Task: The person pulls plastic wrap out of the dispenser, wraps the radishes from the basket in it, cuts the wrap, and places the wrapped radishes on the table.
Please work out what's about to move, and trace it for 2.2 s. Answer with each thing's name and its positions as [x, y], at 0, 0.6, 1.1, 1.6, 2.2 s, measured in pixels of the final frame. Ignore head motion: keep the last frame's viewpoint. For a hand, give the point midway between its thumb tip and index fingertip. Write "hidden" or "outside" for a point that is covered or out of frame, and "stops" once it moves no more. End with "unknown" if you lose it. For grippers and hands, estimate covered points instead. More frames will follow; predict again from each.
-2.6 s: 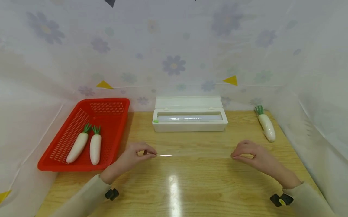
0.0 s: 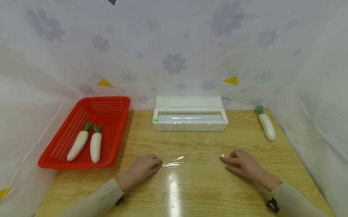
left hand: [163, 166] [146, 140] [110, 128] [99, 138] [102, 139]

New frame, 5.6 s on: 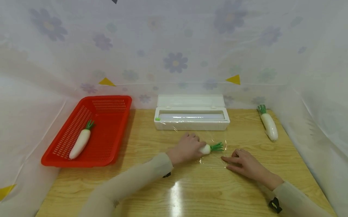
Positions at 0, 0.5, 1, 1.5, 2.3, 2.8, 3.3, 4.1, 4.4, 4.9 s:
clear plastic wrap sheet: [193, 145] [193, 145] [193, 145] [193, 145] [194, 142] [195, 141] [194, 138] stops
left hand: [206, 150] [207, 149] [205, 150] [201, 149] [176, 164] [175, 163] [174, 149] [175, 142] [188, 148] [189, 146]
right hand: [226, 163] [226, 163] [226, 162] [227, 161] [226, 163] [230, 158] [229, 150] [227, 146] [227, 146] [218, 144]

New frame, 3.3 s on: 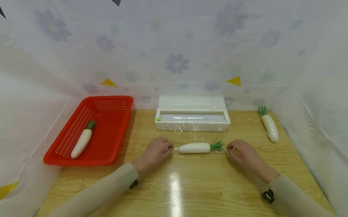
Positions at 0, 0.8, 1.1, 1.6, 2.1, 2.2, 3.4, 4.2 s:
white radish with green top: [198, 148] [198, 148] [198, 147] [198, 146] [196, 143] [197, 141] [196, 135] [195, 132]
clear plastic wrap sheet: [195, 139] [195, 137] [195, 138] [195, 137] [194, 136] [194, 134] [194, 130] [193, 128]
left hand: [175, 149] [176, 143] [188, 148] [190, 147] [189, 145] [189, 144] [188, 134] [189, 132]
right hand: [230, 150] [228, 147] [227, 147] [219, 145] [206, 145] [205, 144] [205, 137] [207, 131]

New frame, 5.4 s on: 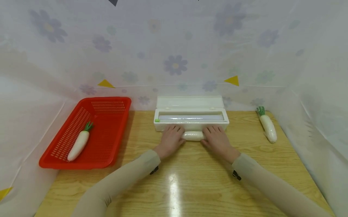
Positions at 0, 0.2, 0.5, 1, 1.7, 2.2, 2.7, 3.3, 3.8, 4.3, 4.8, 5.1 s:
small green slide cutter: [157, 121] [157, 121] [157, 121] [157, 121] [157, 121] [156, 120] [159, 120] [171, 121] [190, 120] [210, 120] [221, 120] [221, 120]
left hand: [186, 136] [185, 135] [174, 127] [162, 119] stops
right hand: [204, 136] [203, 136] [198, 130] [185, 125] [162, 121] [160, 121] [162, 121] [173, 120] [193, 121] [213, 121] [225, 120] [225, 120]

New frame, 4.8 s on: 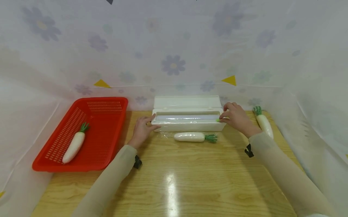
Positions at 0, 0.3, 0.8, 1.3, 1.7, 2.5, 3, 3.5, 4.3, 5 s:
white radish with green top: [194, 137] [194, 137] [194, 137] [194, 137] [194, 137] [194, 137] [191, 138] [189, 134] [187, 137] [187, 149]
clear plastic wrap sheet: [189, 134] [189, 134] [189, 134] [189, 134] [189, 134] [189, 134] [190, 134] [190, 133] [190, 137] [189, 148]
left hand: [159, 120] [159, 120] [159, 120] [160, 120] [160, 120] [158, 118] [179, 130] [186, 135] [184, 135] [182, 149]
right hand: [222, 121] [223, 120] [223, 120] [224, 121] [227, 121] [224, 118] [204, 136] [202, 136] [200, 139] [199, 148]

